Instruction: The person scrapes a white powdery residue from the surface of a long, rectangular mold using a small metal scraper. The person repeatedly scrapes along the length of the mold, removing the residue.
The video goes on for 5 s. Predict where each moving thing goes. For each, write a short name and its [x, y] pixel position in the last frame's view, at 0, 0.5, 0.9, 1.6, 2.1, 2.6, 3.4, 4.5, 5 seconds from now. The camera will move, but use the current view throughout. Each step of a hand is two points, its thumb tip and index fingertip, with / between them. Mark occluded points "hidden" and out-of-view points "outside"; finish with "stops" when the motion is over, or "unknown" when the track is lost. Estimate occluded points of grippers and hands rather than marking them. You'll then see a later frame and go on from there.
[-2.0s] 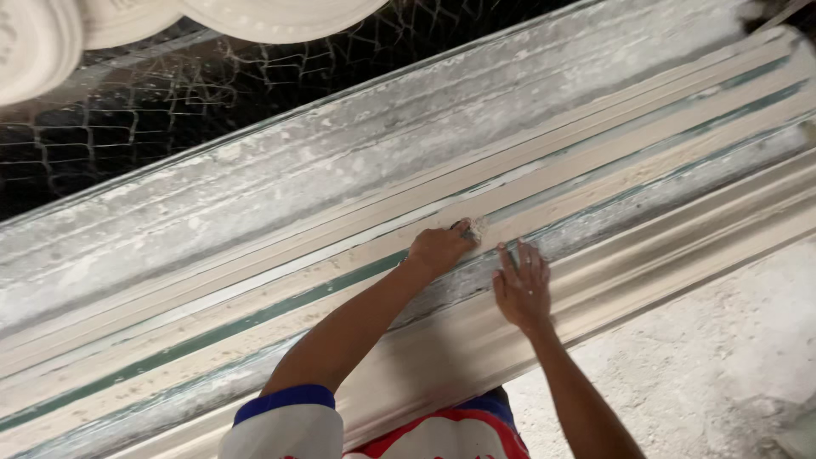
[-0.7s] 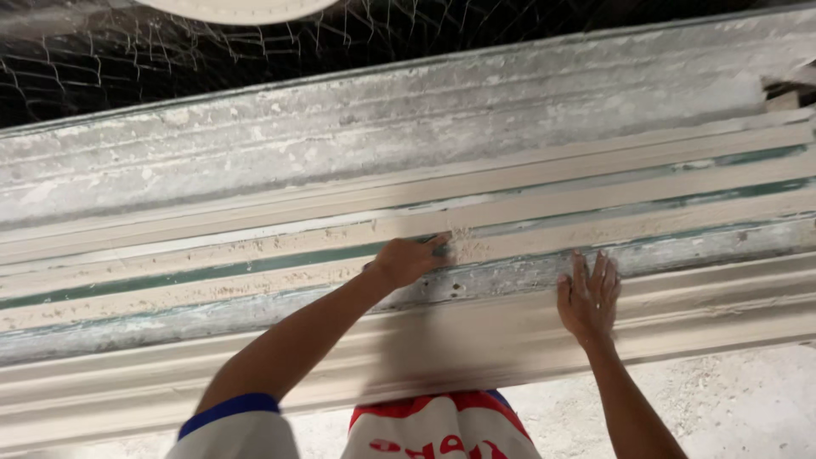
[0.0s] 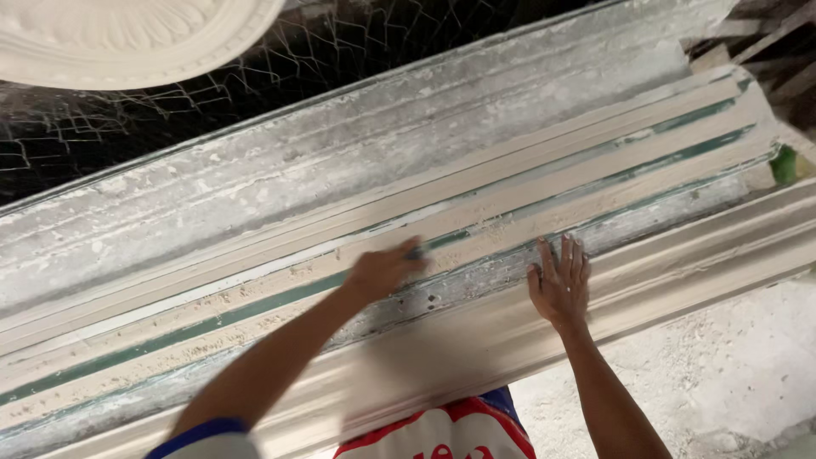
small metal scraper with purple and yellow handle: [411, 255] [474, 225] [434, 250] [502, 225] [498, 221] [455, 241] [598, 190] [592, 193] [606, 189]
left hand: [409, 275]/[427, 272] [459, 240]/[478, 239] [429, 270]/[436, 252] [489, 248]/[509, 239] [486, 236]/[509, 234] [444, 254]/[474, 247] [597, 206]/[607, 199] [590, 214]/[608, 208] [602, 202]/[621, 196]
right hand: [530, 267]/[542, 239] [532, 272]/[540, 244] [596, 237]/[605, 208] [599, 238]/[606, 209] [596, 235]/[602, 208] [600, 233]/[611, 204] [725, 185]/[732, 158] [724, 188]/[738, 160] [716, 193]/[733, 165]

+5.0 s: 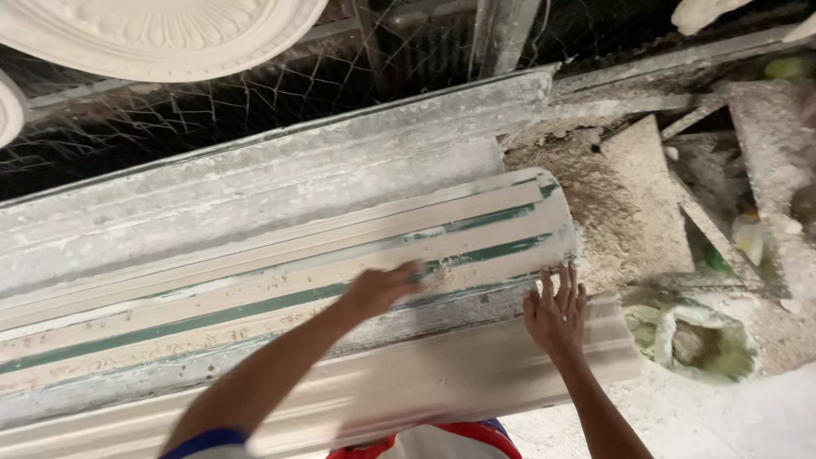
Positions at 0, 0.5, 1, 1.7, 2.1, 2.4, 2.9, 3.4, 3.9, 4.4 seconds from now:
small metal scraper with purple and yellow handle: [413, 275] [408, 272] [488, 259] [494, 251] [528, 250] [553, 239] [558, 273] [569, 268] [571, 269] [561, 227]
left hand: [405, 289]/[427, 284] [386, 288]/[416, 286] [471, 272]/[487, 273] [484, 264]/[504, 266] [525, 257]/[545, 258] [536, 255]/[557, 255] [556, 300]/[574, 270] [581, 291]/[579, 275] [583, 278]/[584, 253] [573, 253]/[571, 234]
right hand: [527, 292]/[546, 266] [531, 291]/[548, 264] [542, 293]/[554, 266] [579, 282]/[589, 257] [586, 281]/[598, 257] [585, 282]/[588, 267] [588, 282]/[590, 275] [589, 283]/[589, 278] [592, 282]/[591, 279] [594, 283]/[594, 284]

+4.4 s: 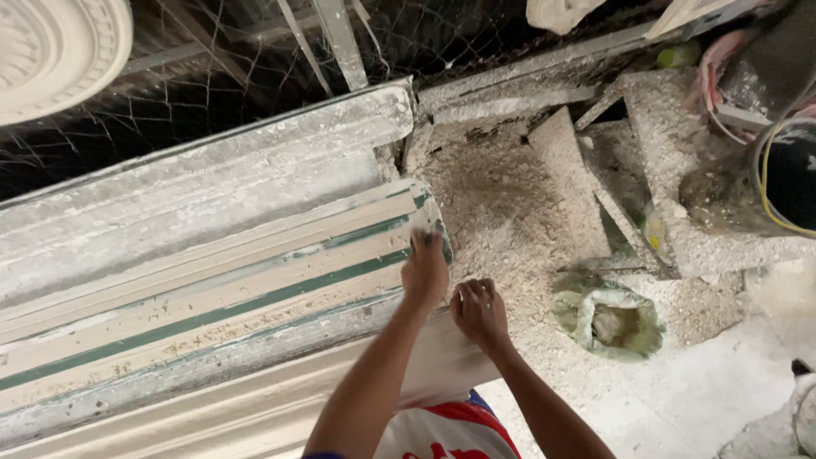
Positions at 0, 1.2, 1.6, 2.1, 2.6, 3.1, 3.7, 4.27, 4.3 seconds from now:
small metal scraper with purple and yellow handle: [427, 241] [416, 199] [427, 207] [442, 252] [462, 256] [491, 279] [467, 250] [465, 280] [460, 294]
left hand: [438, 266]/[438, 246] [425, 224]/[426, 204] [433, 232]/[434, 216] [440, 272]/[443, 247] [466, 265]/[458, 240] [377, 251]/[372, 234] [334, 251]/[324, 232] stops
right hand: [457, 294]/[459, 295] [456, 294]/[458, 297] [455, 294]/[457, 292] [456, 293]/[456, 291] [467, 285]/[463, 275] [506, 293]/[490, 286] [477, 256]/[473, 253] [475, 275]/[473, 283] [468, 287]/[466, 296]

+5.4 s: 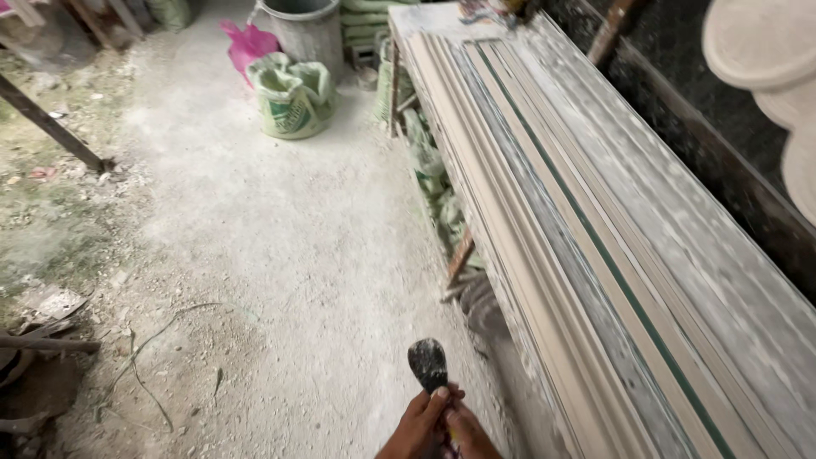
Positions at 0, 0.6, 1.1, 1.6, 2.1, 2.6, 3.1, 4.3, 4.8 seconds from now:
small metal scraper with purple and yellow handle: [436, 386] [398, 296] [354, 200] [353, 128] [375, 81] [407, 39] stops
left hand: [443, 387]/[458, 395] [406, 293]/[410, 312] [348, 179]/[358, 197] [349, 124]/[355, 143] [358, 74]/[366, 56] [401, 46]/[407, 34] stops
right hand: [448, 405]/[438, 406] [411, 310]/[418, 324] [367, 216]/[374, 217] [349, 134]/[355, 132] [372, 81]/[384, 80] [403, 38]/[414, 41] [401, 26]/[411, 29] [398, 26]/[408, 32] [398, 31]/[408, 36]

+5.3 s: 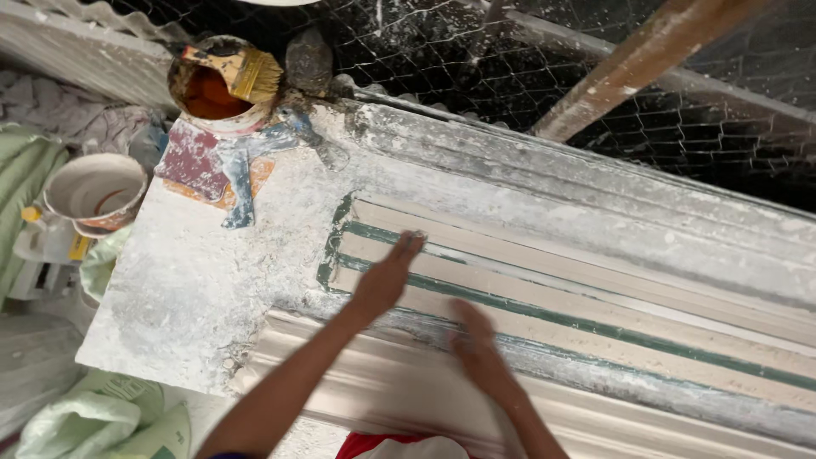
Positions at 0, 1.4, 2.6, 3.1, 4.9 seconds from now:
small metal scraper with purple and yellow handle: [414, 242] [439, 245] [435, 245] [457, 249] [587, 282]
left hand: [400, 264]/[420, 234] [424, 255]/[447, 246] [420, 249]/[438, 261] [454, 263]/[460, 266] [577, 293]/[598, 300]
right hand: [455, 339]/[460, 308] [562, 353]/[580, 335] [564, 348]/[580, 329] [562, 349]/[579, 330] [680, 398]/[711, 385]

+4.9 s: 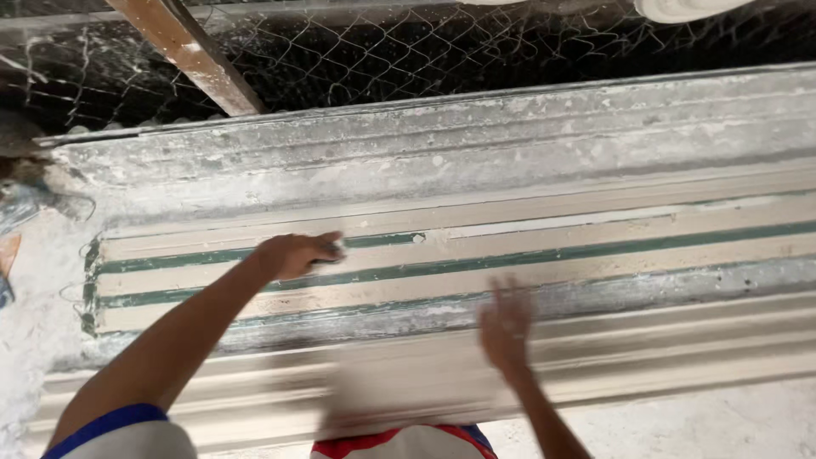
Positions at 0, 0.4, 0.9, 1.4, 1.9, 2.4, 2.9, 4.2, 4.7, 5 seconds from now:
small metal scraper with purple and yellow handle: [329, 251] [455, 240] [475, 233] [526, 220] [515, 224] [452, 242] [625, 209] [608, 217] [656, 211] [709, 195]
left hand: [325, 267]/[353, 260] [435, 255]/[457, 249] [469, 246]/[480, 247] [513, 236]/[521, 229] [519, 237]/[524, 231] [448, 255]/[468, 249] [615, 223]/[620, 226] [604, 229]/[624, 224] [645, 222]/[669, 216] [711, 207]/[713, 199]
right hand: [480, 309]/[493, 281] [585, 272]/[593, 249] [585, 275]/[595, 252] [583, 270]/[595, 247] [592, 269]/[605, 247] [593, 274]/[604, 252] [590, 275]/[602, 250] [728, 256]/[739, 231] [800, 247]/[812, 223] outside

